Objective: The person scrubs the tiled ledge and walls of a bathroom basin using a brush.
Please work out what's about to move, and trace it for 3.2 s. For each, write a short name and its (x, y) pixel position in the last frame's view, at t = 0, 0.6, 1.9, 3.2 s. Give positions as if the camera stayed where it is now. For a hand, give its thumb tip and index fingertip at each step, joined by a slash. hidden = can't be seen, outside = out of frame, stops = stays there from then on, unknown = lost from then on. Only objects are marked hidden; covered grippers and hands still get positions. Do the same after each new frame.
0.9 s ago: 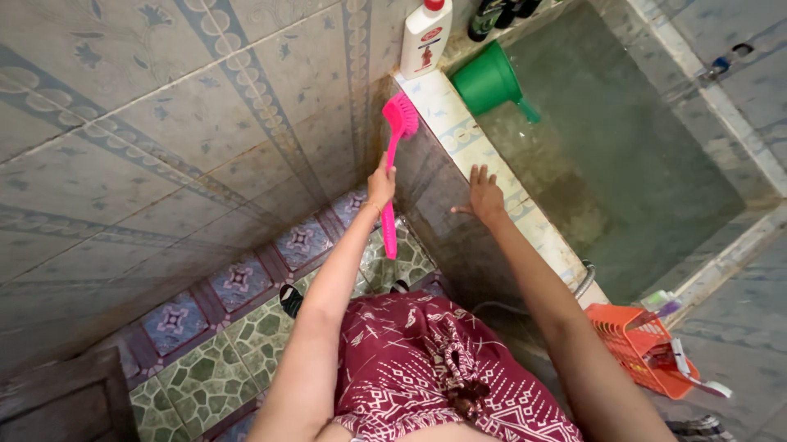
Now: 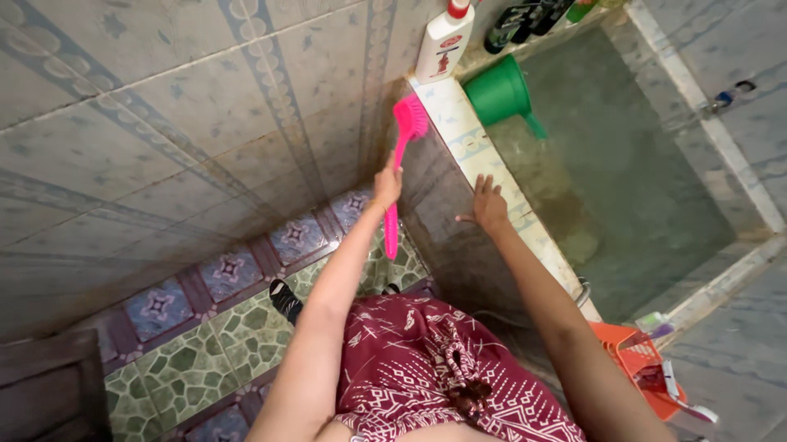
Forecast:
pink long-handled scrub brush: (401, 150) (416, 175) (400, 147) (395, 134)
left hand: (403, 162)/(393, 141) (414, 197)/(408, 172) (396, 170)/(389, 145) (384, 161)/(386, 136)

